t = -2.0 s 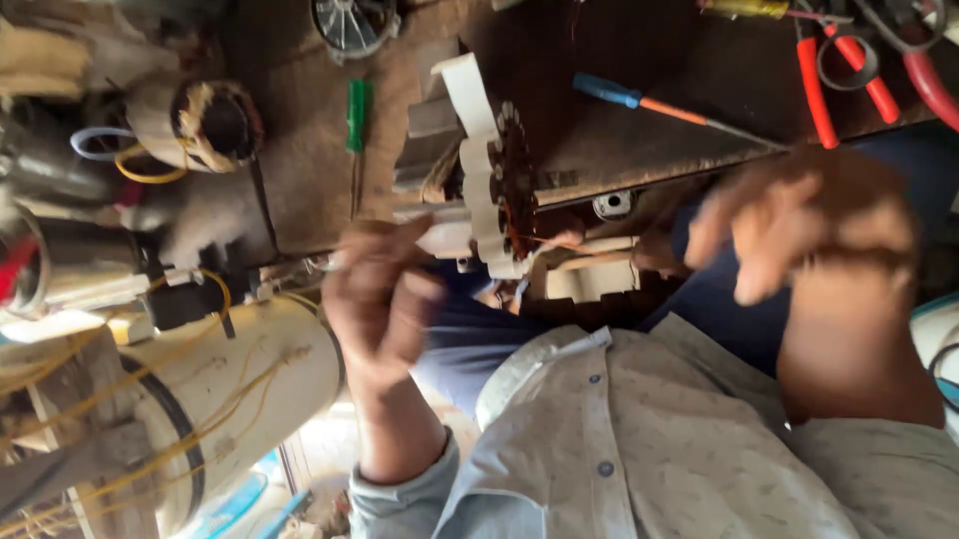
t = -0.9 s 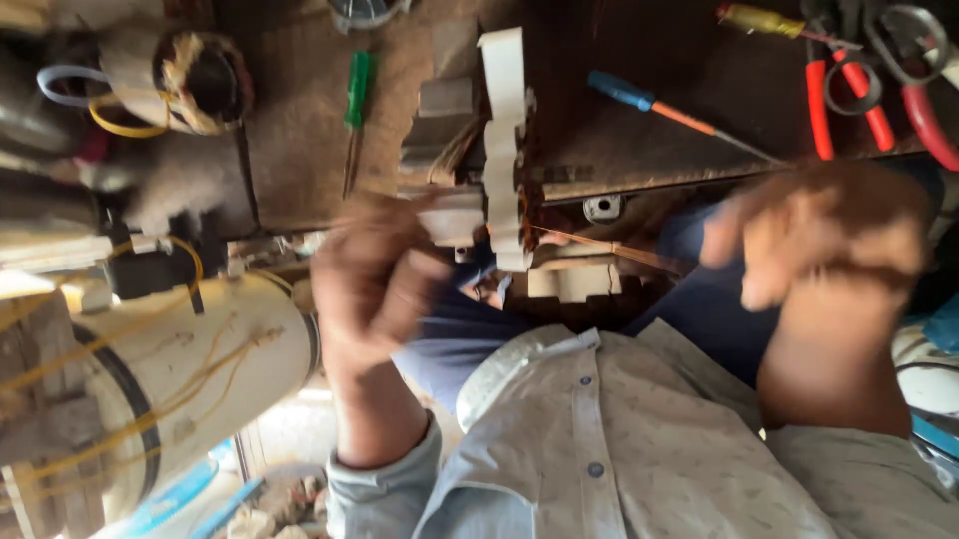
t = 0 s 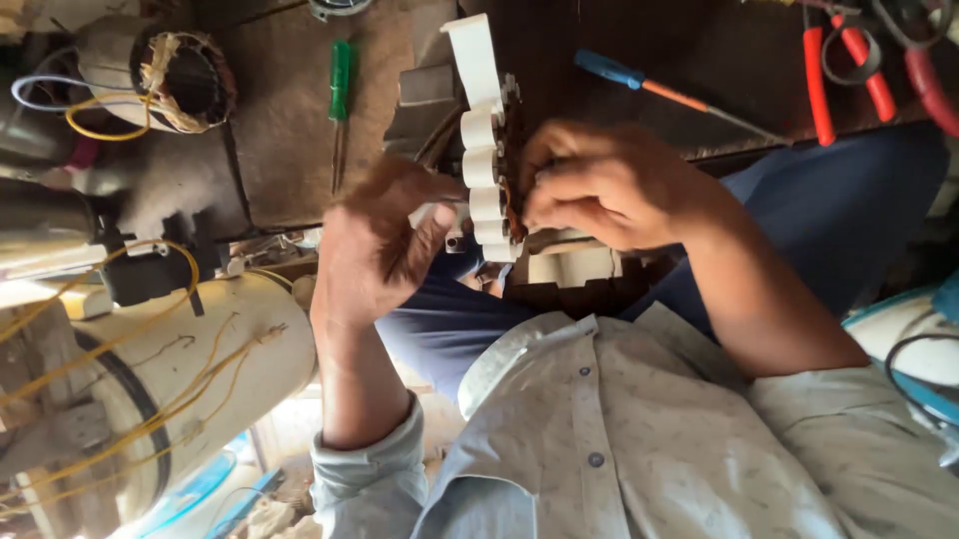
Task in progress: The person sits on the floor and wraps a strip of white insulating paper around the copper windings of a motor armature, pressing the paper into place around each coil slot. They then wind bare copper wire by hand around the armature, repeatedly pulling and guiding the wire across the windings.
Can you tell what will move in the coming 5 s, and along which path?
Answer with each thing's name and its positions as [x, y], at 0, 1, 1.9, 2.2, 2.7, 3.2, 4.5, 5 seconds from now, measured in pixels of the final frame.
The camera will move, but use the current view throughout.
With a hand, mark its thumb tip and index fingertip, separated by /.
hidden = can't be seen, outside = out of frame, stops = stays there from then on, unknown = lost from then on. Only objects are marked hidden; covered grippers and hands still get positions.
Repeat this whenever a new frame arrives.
thin copper wire: [523, 228] hidden [606, 230] hidden hidden hidden hidden [523, 201]
left hand: [436, 230]/[435, 211] [563, 364]/[581, 323] [557, 301]/[528, 241] [519, 237]/[501, 212] [534, 266]/[540, 245] [596, 330]/[601, 288] [421, 245]/[435, 202] [446, 214]/[450, 208]
right hand: [569, 226]/[564, 218] [674, 270]/[654, 271] [728, 255]/[716, 241] [609, 190]/[614, 183] [624, 244]/[611, 234] [687, 261]/[666, 260] [571, 202]/[568, 192] [593, 212]/[578, 202]

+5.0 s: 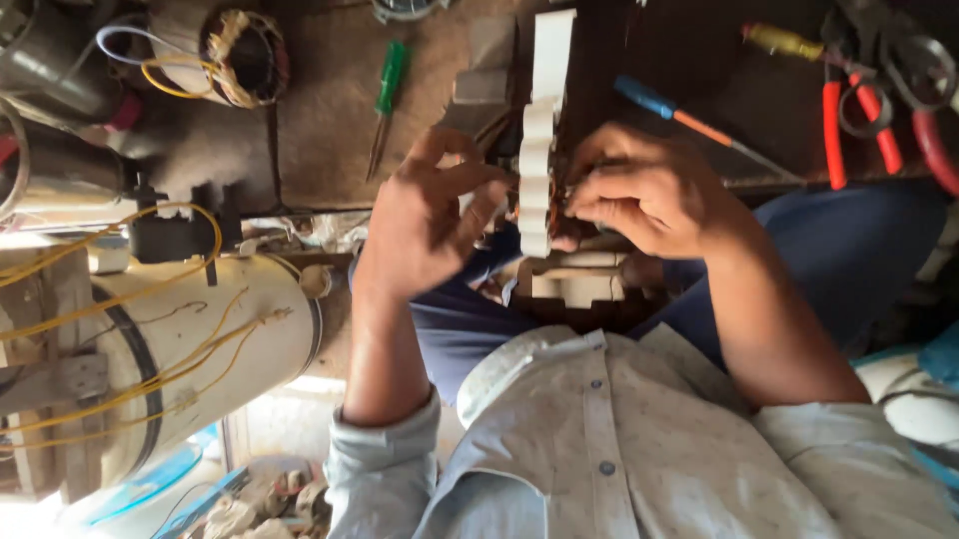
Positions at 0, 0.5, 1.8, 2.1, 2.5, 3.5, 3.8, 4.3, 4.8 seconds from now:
thin copper wire: [557, 213] [557, 235] [674, 258] [550, 228] [555, 230] [571, 236] [570, 220] hidden hidden
left hand: [489, 213]/[492, 208] [496, 217]/[496, 210] [562, 252]/[572, 181] [497, 212]/[502, 196] [610, 371]/[635, 338] [604, 379]/[617, 340] [481, 230]/[491, 193] [521, 226]/[522, 208] [678, 397]/[762, 294]
right hand: [623, 231]/[609, 221] [613, 239]/[613, 231] [746, 308]/[716, 308] [618, 237]/[609, 229] [658, 299]/[645, 304] [725, 267]/[696, 271] [647, 234]/[626, 227] [637, 230]/[631, 226] [859, 299]/[834, 288]

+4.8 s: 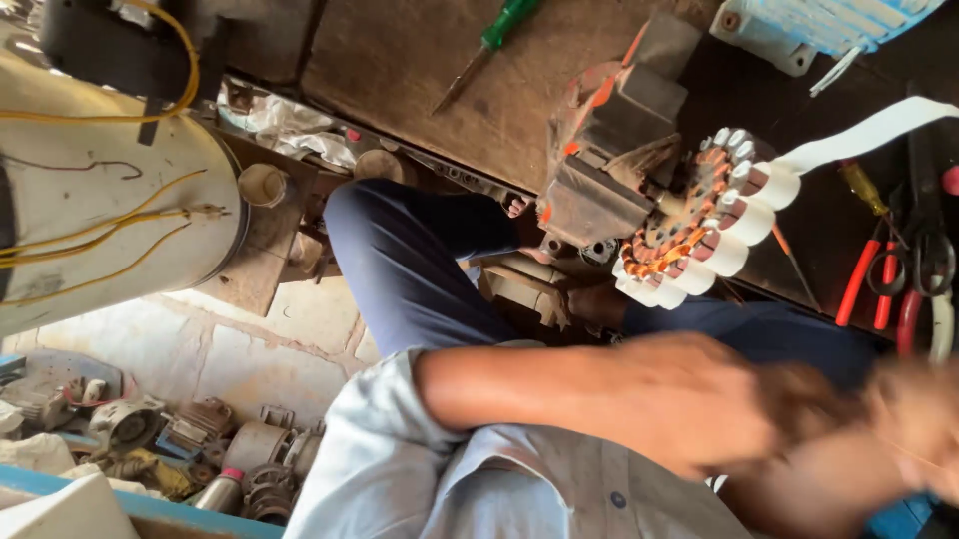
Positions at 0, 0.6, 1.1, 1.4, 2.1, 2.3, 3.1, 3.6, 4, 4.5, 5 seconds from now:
thin copper wire: hidden [835, 392] [754, 312] [752, 327] [747, 357] [745, 366] [653, 287] [630, 304] [737, 342] [769, 370] [748, 331]
left hand: [784, 507]/[917, 448] [750, 457]/[706, 441] [688, 276]/[696, 228] [675, 325]/[675, 306] [601, 225]/[591, 217] [658, 399]/[661, 360] [644, 260]/[653, 246] [657, 333]/[644, 317] [681, 425]/[696, 372] [683, 348]/[699, 298] [694, 268]/[671, 255]
right hand: [873, 438]/[854, 421] [887, 441]/[856, 415] [876, 378]/[837, 361] [718, 331]/[703, 318] [703, 314]/[689, 300] [905, 453]/[846, 428] [691, 316]/[691, 310] [688, 351]/[676, 350] [847, 430]/[819, 434] [858, 427]/[803, 403] [822, 413]/[801, 406]

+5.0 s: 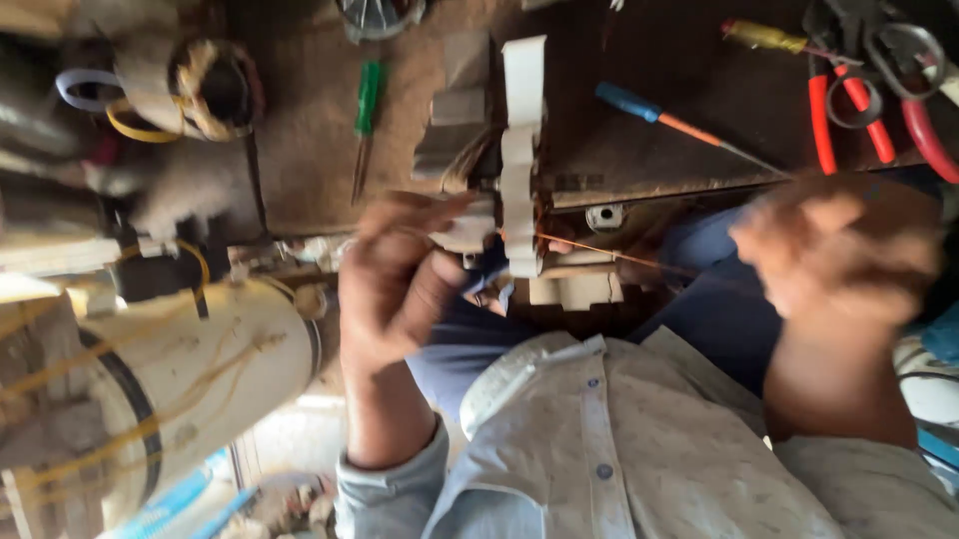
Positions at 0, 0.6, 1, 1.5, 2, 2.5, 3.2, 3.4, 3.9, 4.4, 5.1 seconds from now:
thin copper wire: [622, 258] [673, 291] hidden hidden hidden hidden hidden [635, 283] [625, 247] [589, 238] [700, 301]
left hand: [490, 241]/[486, 235] [554, 282]/[554, 225] [476, 239]/[477, 218] [508, 225]/[513, 217] [539, 249]/[541, 233] [579, 359]/[589, 327] [480, 244]/[480, 231] [565, 315]/[573, 242] [497, 254]/[499, 221] [465, 218]/[473, 191] [635, 378]/[667, 301]
right hand: [729, 305]/[706, 307] [785, 323]/[771, 322] [612, 225]/[606, 223] [608, 238]/[602, 233] [641, 252]/[627, 245] [684, 299]/[660, 293] [629, 244]/[616, 214] [811, 323]/[768, 303] [808, 295]/[759, 275] [701, 257]/[680, 244] [796, 297]/[764, 285]

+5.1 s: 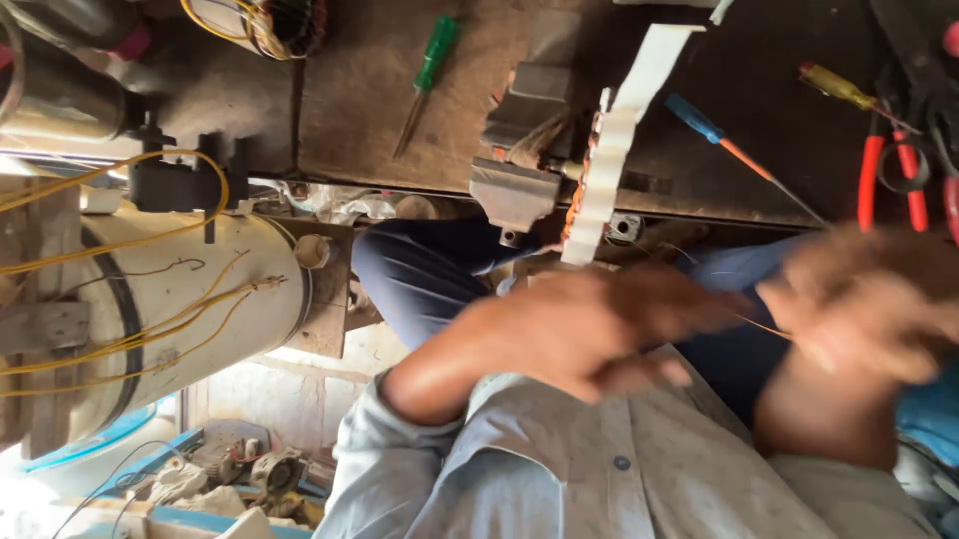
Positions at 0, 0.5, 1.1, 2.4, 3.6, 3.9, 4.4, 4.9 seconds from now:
blue and orange screwdriver: [746, 160] [746, 160] [746, 160] [762, 149] [763, 257] [749, 249] [787, 255] [762, 242]
thin copper wire: [761, 326] [709, 292] [709, 276] hidden hidden hidden hidden hidden
left hand: [692, 388]/[741, 320] [629, 315]/[643, 263] [655, 299]/[655, 216] [560, 222]/[567, 154] [531, 245]/[529, 222] [529, 241]/[524, 221] [537, 234]/[538, 193] [533, 244]/[533, 211]
right hand: [847, 341]/[817, 324] [884, 351]/[846, 342] [904, 384]/[857, 360] [797, 173]/[798, 149] [678, 260]/[687, 245] [655, 245]/[672, 232] [695, 244]/[714, 233] [669, 241]/[686, 225]

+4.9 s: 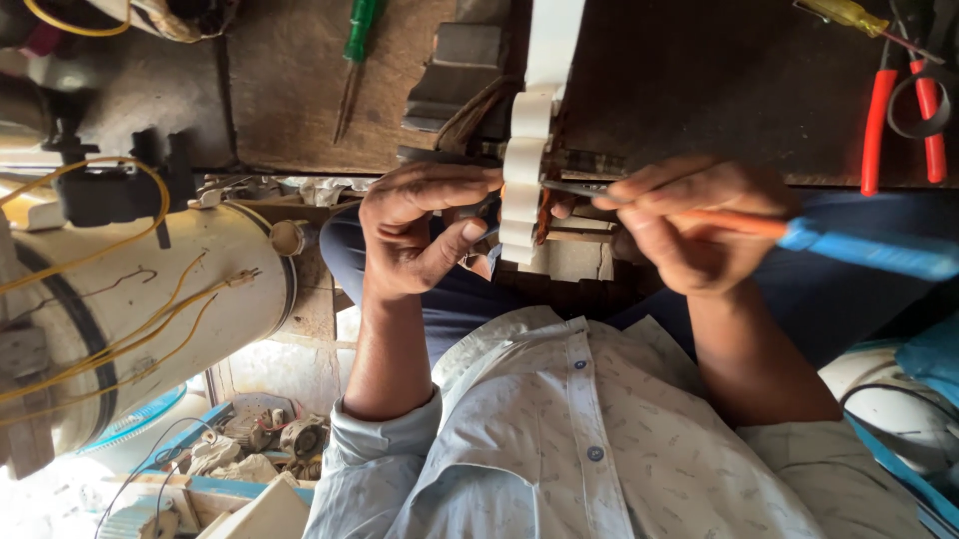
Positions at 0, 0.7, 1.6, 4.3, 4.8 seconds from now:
blue and orange screwdriver: [734, 222] [700, 191] [743, 59] hidden hidden
left hand: [486, 229]/[481, 193] [482, 214]/[470, 174] [200, 318]/[169, 302] unknown
right hand: [640, 214]/[656, 197] [612, 194]/[619, 188] [688, 86]/[731, 82] unknown

